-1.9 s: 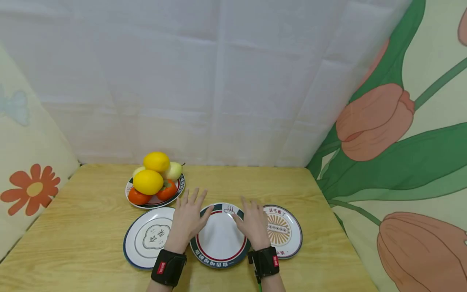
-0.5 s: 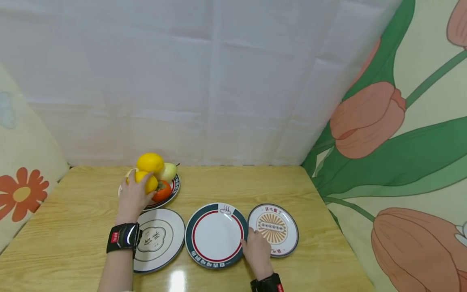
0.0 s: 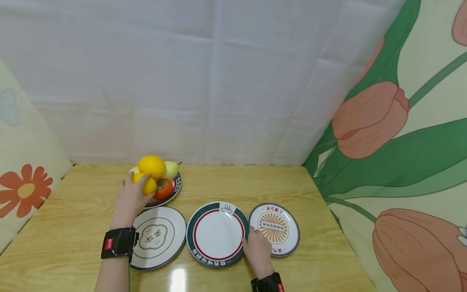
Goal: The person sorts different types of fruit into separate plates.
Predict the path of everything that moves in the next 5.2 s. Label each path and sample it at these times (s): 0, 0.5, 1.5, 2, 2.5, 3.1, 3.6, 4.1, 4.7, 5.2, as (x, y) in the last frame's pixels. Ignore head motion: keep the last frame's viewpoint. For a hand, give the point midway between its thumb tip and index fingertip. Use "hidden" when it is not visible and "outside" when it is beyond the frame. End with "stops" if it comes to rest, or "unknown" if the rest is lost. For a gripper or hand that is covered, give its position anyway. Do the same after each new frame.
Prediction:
yellow lemon: (144, 184) (144, 193) (155, 220) (149, 219) stops
yellow lemon: (152, 167) (152, 167) (152, 167) (152, 167) (156, 171) (155, 172) (164, 196) (171, 228) stops
left hand: (143, 186) (144, 195) (156, 222) (156, 187) (157, 172) (155, 174) (163, 202) (172, 238) (173, 241) (152, 202)

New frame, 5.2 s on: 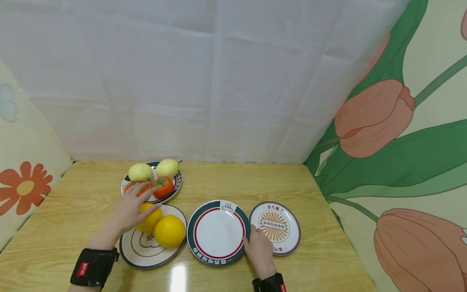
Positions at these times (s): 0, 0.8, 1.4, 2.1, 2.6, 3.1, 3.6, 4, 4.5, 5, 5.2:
orange persimmon: (135, 190) (139, 191) (171, 187) (221, 215) (217, 221) stops
orange persimmon: (163, 187) (163, 187) (163, 187) (163, 187) (163, 187) (163, 187) (164, 186) (163, 188) (182, 184) (226, 223) (231, 242)
left hand: (152, 200) (137, 194) (168, 191) (219, 222) (216, 224) (189, 189) (165, 189) (159, 190) (181, 189) (222, 234) (227, 253)

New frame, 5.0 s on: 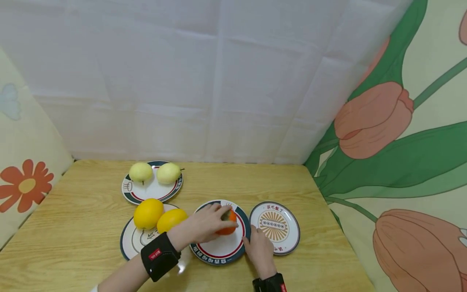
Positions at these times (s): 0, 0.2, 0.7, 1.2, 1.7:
orange persimmon: (226, 222) (231, 241) (227, 244) stops
left hand: (222, 233) (227, 252) (225, 257) (221, 230) (177, 168)

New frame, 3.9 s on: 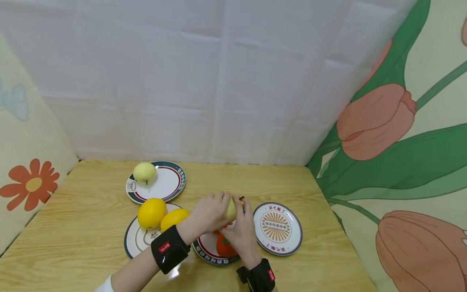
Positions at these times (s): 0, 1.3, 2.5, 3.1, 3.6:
pale yellow pear with long stem: (229, 208) (286, 222) stops
pale yellow pear: (144, 173) (147, 171) (206, 182) (233, 208) (257, 210)
left hand: (224, 209) (142, 170) (203, 183) (233, 207) (218, 197)
right hand: (219, 211) (282, 222) (235, 205) (227, 209) (249, 211)

